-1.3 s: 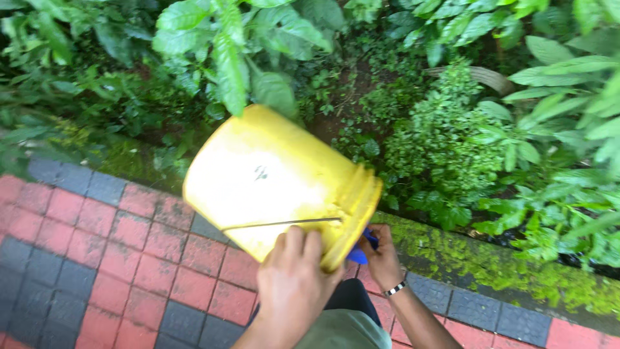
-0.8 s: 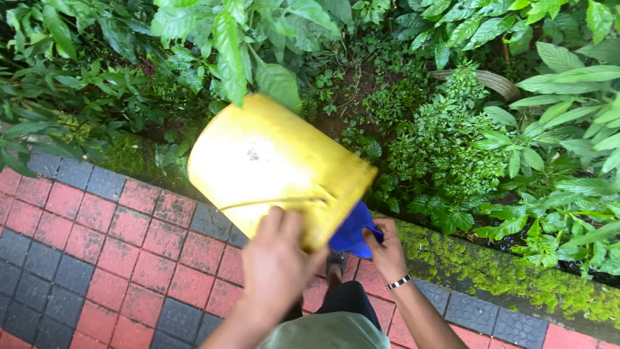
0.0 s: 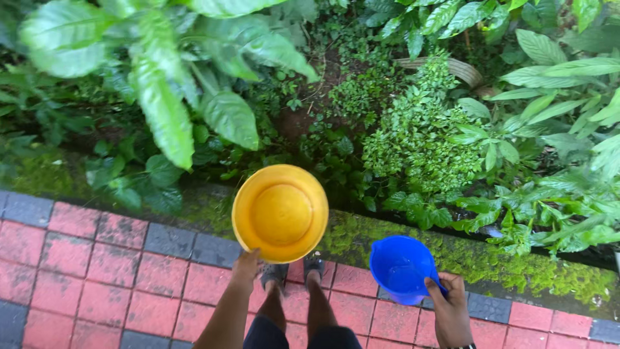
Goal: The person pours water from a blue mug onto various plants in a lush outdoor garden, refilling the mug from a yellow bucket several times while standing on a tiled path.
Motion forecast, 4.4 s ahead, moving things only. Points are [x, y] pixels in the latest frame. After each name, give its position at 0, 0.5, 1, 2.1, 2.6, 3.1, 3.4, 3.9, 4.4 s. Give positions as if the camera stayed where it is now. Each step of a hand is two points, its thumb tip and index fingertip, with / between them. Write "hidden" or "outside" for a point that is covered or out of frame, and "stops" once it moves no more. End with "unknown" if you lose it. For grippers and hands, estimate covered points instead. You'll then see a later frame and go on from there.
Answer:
yellow bucket: [280, 213] [265, 211] [260, 223] [307, 235] stops
blue plastic mug: [403, 269] [434, 232] [470, 211] [504, 241] [495, 240] [531, 228] [576, 232] outside outside
left hand: [259, 247]/[260, 247] [243, 241]/[247, 246] [237, 246]/[228, 249] [440, 168]/[445, 166] [478, 223]/[467, 201] [472, 223]/[475, 206] [527, 249]/[514, 216] [576, 224]/[557, 194] [594, 193]/[573, 158]
right hand: [428, 280]/[434, 277] [463, 250]/[473, 247] [498, 217]/[511, 216] [536, 267]/[548, 247] [531, 273]/[544, 256] [564, 251]/[577, 237] [607, 237]/outside outside outside

